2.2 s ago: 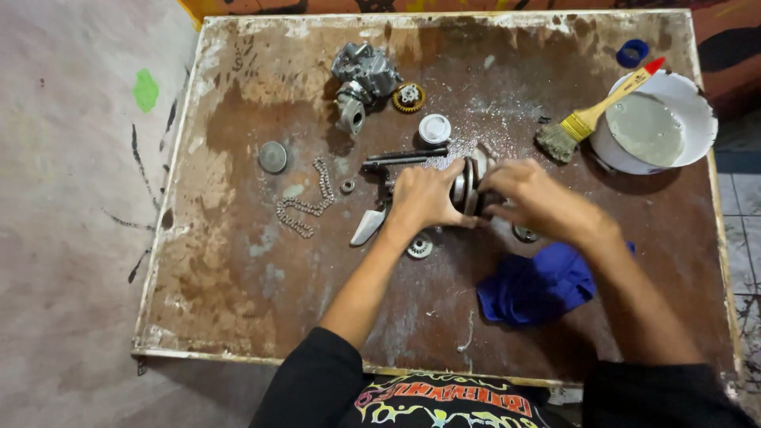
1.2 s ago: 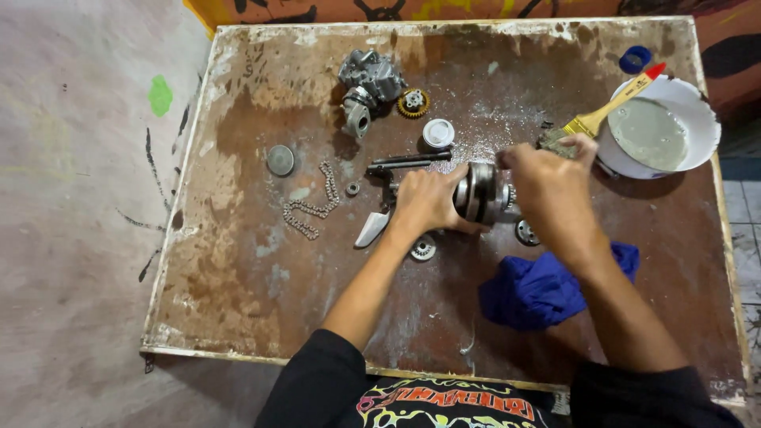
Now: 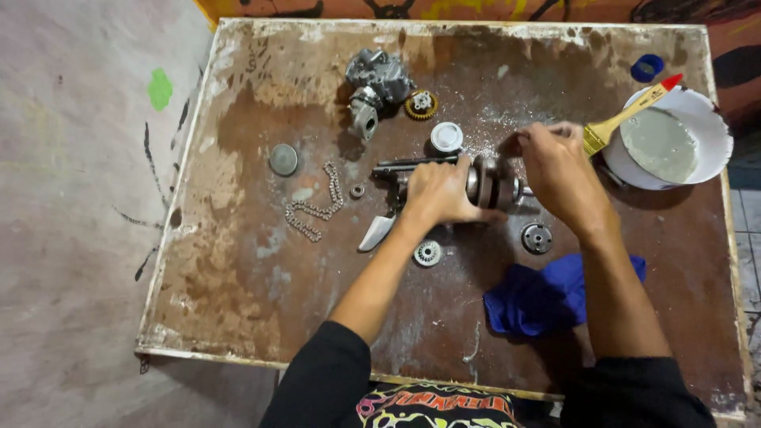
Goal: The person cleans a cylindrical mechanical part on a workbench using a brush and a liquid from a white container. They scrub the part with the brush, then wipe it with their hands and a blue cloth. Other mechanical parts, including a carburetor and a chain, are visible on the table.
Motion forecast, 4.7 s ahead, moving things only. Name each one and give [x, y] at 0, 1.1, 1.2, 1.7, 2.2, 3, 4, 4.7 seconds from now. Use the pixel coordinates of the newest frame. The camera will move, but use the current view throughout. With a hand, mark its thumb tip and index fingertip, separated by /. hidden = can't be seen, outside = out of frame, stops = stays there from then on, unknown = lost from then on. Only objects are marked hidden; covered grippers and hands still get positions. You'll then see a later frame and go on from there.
left hand: [500, 222]/[458, 168] [500, 217]/[455, 151] [497, 214]/[458, 144] [485, 207]/[477, 129] [467, 205]/[462, 157] [491, 213]/[458, 170] [496, 220]/[462, 153] [493, 220]/[472, 153]
right hand: [517, 150]/[509, 150] [525, 143]/[510, 141] [513, 173]/[501, 152] [495, 158]/[497, 131] [490, 209]/[478, 181] [475, 159]/[479, 155] [494, 146]/[498, 163] [498, 153]/[495, 158]

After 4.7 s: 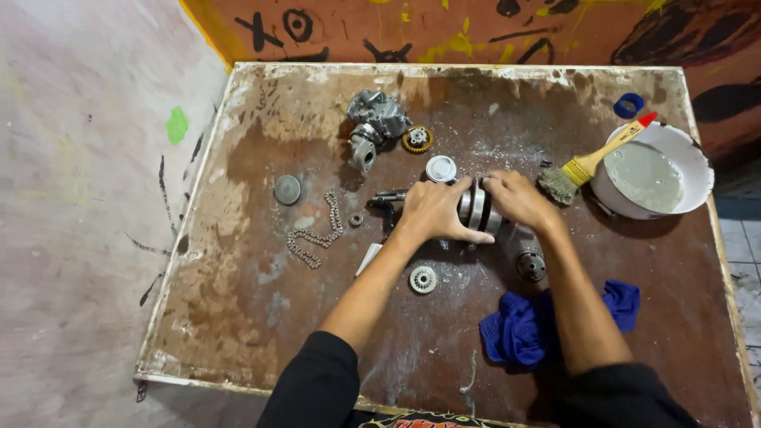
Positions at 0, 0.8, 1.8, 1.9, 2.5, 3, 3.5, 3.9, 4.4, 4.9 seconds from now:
steel crankshaft assembly: [478, 208] [476, 214] [477, 209] [482, 213] [476, 200] [484, 180] [473, 198] [483, 186] [483, 225] [477, 229]
left hand: [487, 246]/[465, 183] [475, 253]/[458, 189] [494, 248]/[463, 172] [495, 244]/[462, 180] [487, 234]/[469, 176] [488, 202]/[471, 166] [488, 231]/[467, 176] [471, 206]/[466, 167] [498, 251]/[462, 190] [500, 266]/[468, 196]
right hand: [490, 183]/[488, 187] [491, 207]/[485, 184] [473, 172]/[482, 181] [471, 179]/[481, 192] [483, 163]/[496, 143] [482, 215]/[485, 180] [477, 173]/[476, 177] [482, 226]/[491, 187] [506, 226]/[495, 193] [484, 200]/[489, 181]

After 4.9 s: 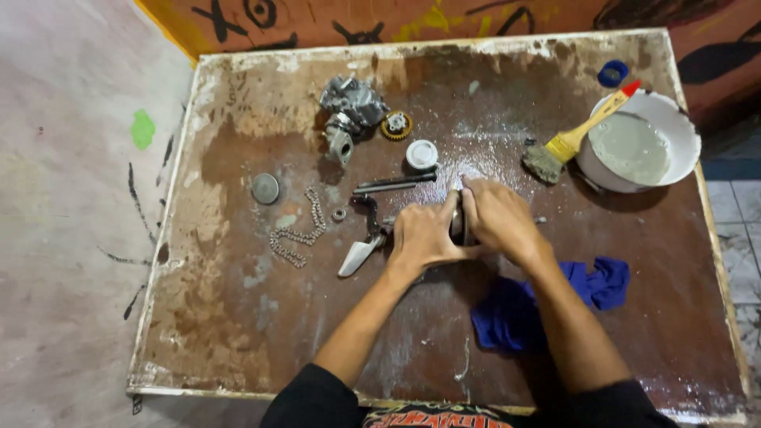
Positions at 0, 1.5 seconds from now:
steel crankshaft assembly: [461, 220] [462, 242]
left hand: [486, 256]/[451, 186] [458, 279]/[464, 198]
right hand: [467, 190]/[471, 170] [474, 233]/[472, 212]

